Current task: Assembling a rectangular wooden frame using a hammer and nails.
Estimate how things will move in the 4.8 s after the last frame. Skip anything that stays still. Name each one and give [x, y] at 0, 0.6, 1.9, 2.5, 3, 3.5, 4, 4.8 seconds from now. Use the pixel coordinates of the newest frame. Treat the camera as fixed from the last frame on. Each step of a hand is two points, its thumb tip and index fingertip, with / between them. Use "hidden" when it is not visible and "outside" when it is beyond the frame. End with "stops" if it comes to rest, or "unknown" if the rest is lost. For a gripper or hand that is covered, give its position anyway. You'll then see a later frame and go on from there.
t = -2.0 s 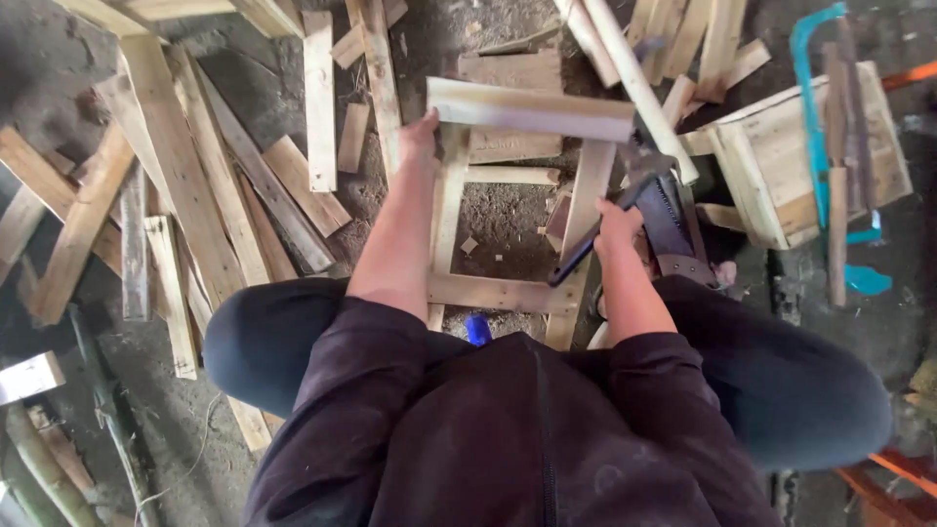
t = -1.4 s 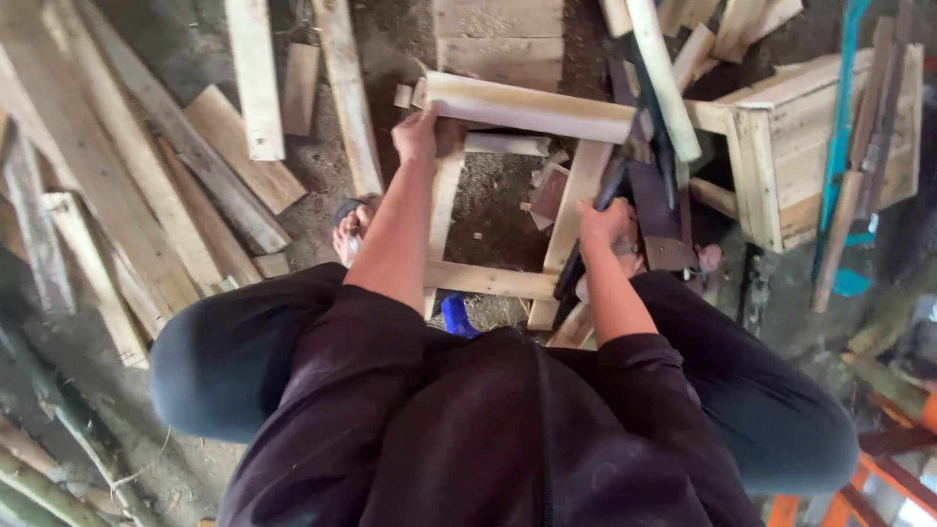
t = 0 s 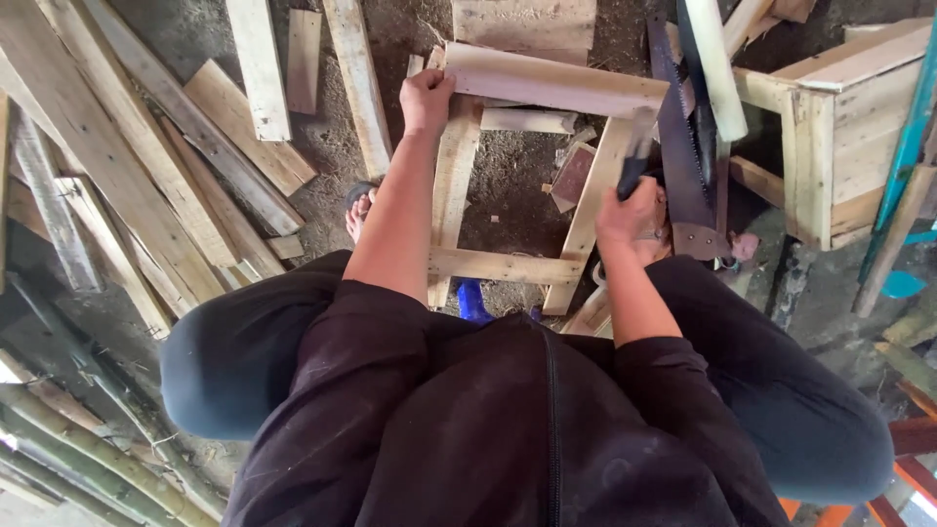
claw hammer with dark handle: [630, 179] [563, 186] [548, 176] stops
right hand: [613, 189]/[634, 183] [538, 208]/[549, 190] [581, 148]/[584, 148] [522, 192]/[525, 188] [520, 184]/[521, 186] [525, 169]/[507, 164] [512, 177]/[504, 171] [523, 178]/[524, 177]

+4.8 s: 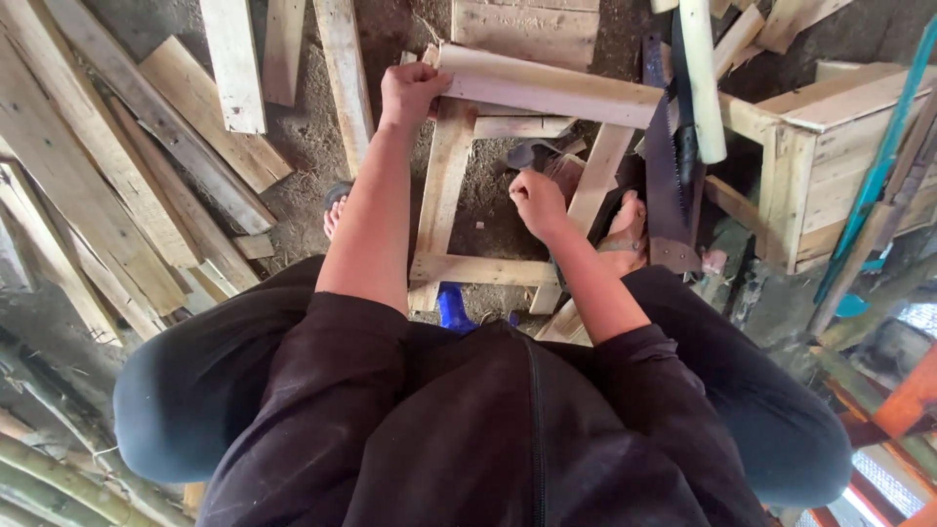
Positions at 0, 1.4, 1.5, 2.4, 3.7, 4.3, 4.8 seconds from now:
right hand: [513, 190]/[514, 189] [631, 143]/[636, 146] [630, 123]/[635, 125] [561, 129]/[556, 132] [478, 87]/[483, 83] [464, 76]/[465, 73] [468, 75]/[467, 72]

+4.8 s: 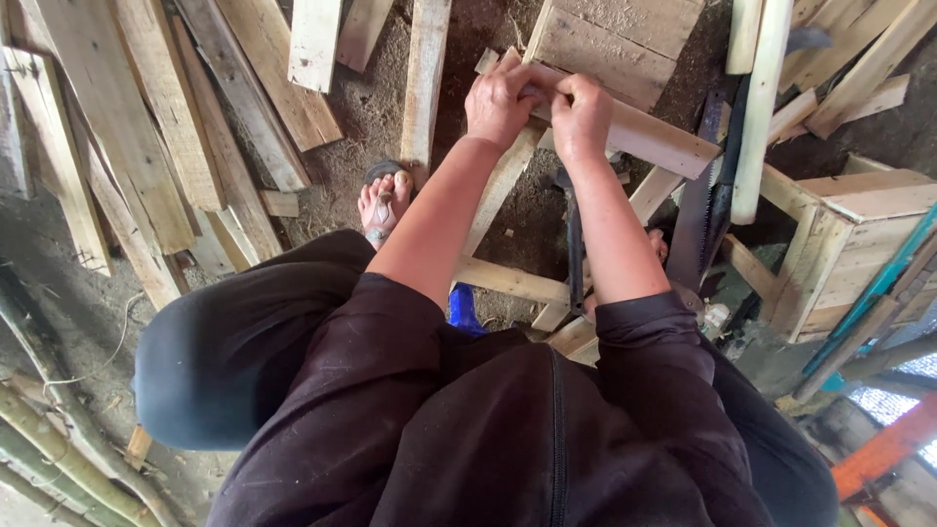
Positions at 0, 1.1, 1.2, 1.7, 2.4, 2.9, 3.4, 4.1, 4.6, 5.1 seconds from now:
claw hammer with dark handle: [574, 237] [574, 237] [574, 237] [574, 224] [583, 162] [575, 159] [582, 154] [580, 153] [596, 155] [584, 159]
left hand: [532, 98]/[536, 80] [546, 99]/[541, 91] [544, 100]/[536, 95] [544, 96]/[535, 90] [543, 98]/[537, 90] [534, 99]/[537, 86] [544, 95]/[536, 88] [544, 96]/[538, 90] [544, 96]/[538, 85] [538, 96]/[511, 88]
right hand: [558, 94]/[558, 90] [575, 132]/[585, 129] [620, 169]/[624, 172] [566, 238]/[586, 224] [566, 180]/[593, 156] [564, 172]/[583, 144] [567, 172]/[587, 145] [569, 164]/[589, 142] [574, 172]/[596, 150] [566, 173]/[588, 150]

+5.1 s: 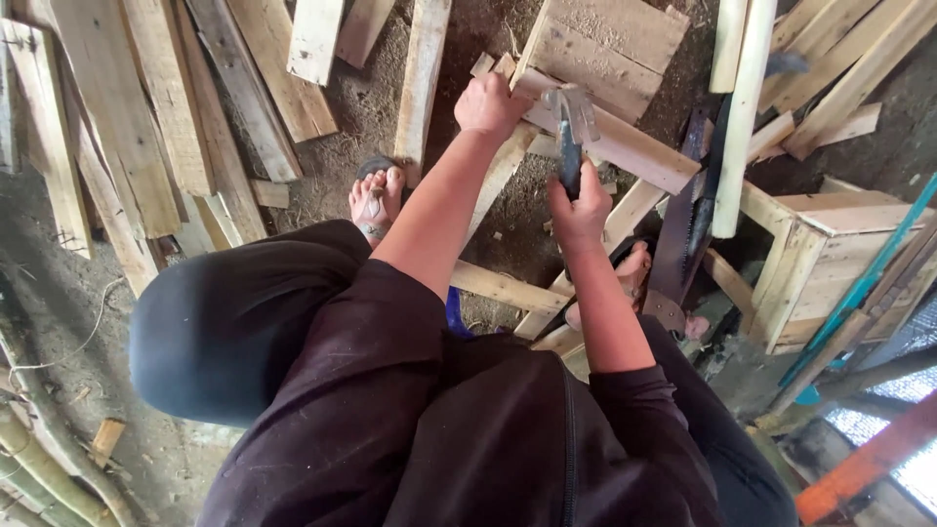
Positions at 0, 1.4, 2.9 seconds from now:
claw hammer with dark handle: [571, 164] [577, 176] [560, 284]
left hand: [530, 103]/[504, 94] [529, 100]/[507, 90] [530, 102]/[529, 100]
right hand: [553, 175]/[574, 154] [554, 178]/[580, 154] [533, 264]/[547, 260]

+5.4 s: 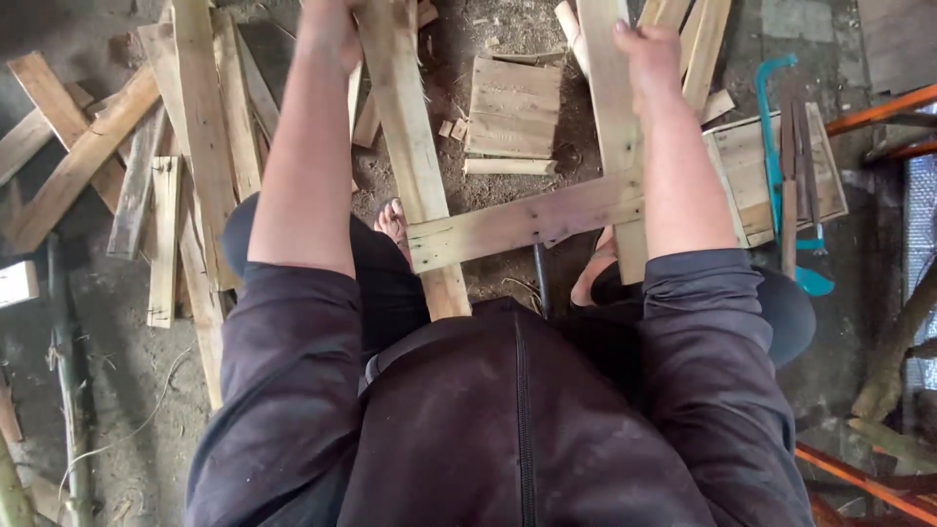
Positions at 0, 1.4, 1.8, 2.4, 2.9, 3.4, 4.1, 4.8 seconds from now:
rectangular wooden frame: [512, 117] [519, 63] [567, 60] [503, 72] [494, 91] [492, 75] [497, 97] [492, 135]
claw hammer with dark handle: [542, 275] [542, 275] [542, 275] [542, 275] [542, 275] [537, 239] [543, 207] [590, 125]
left hand: outside outside [477, 6]/outside [407, 48]/[408, 39] [411, 110]/[415, 103] [411, 78]/[414, 69] [416, 85]/[417, 75] [438, 82]/[443, 78]
right hand: [618, 28]/[619, 43] [596, 125]/[601, 115] [599, 8]/outside [633, 133]/[639, 127] [612, 172]/[608, 176] [523, 250]/[545, 233] [553, 239]/[543, 214] [608, 146]/[607, 126]

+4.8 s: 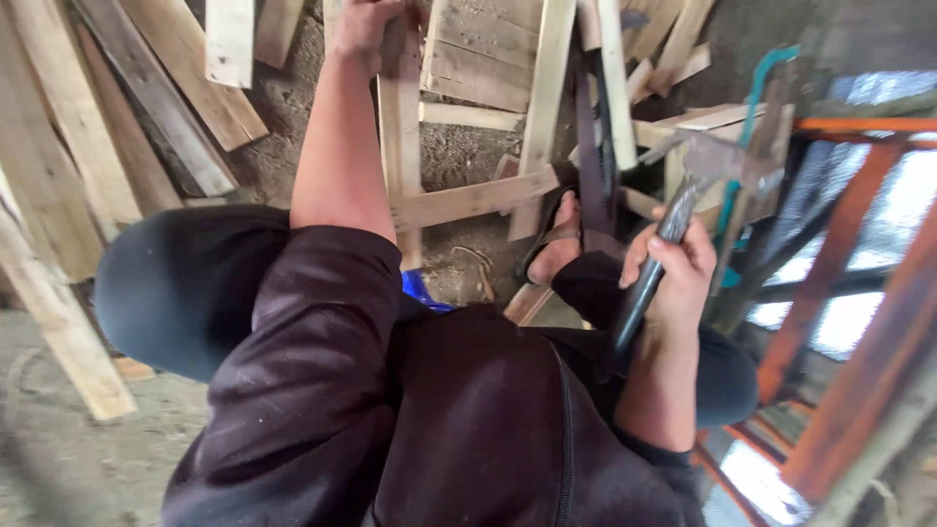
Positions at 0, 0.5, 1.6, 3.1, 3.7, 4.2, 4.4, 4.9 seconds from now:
rectangular wooden frame: [471, 102] [477, 171] [493, 161] [495, 153] [496, 155] [493, 155] [498, 146] [519, 155]
claw hammer with dark handle: [662, 246] [644, 205] [512, 7] outside outside outside outside [770, 12]
left hand: [405, 11]/[412, 4] [432, 92]/[435, 86] [452, 89]/[416, 43] [444, 69]/[428, 44] [448, 70]/[434, 49] [449, 70]/[430, 47] [446, 44]/[442, 9] [528, 75]/[535, 62]
right hand: [657, 243]/[659, 214] [625, 182]/[618, 150] [484, 70]/[493, 23] [487, 51]/[491, 39] outside outside outside [706, 11]/[702, 9]

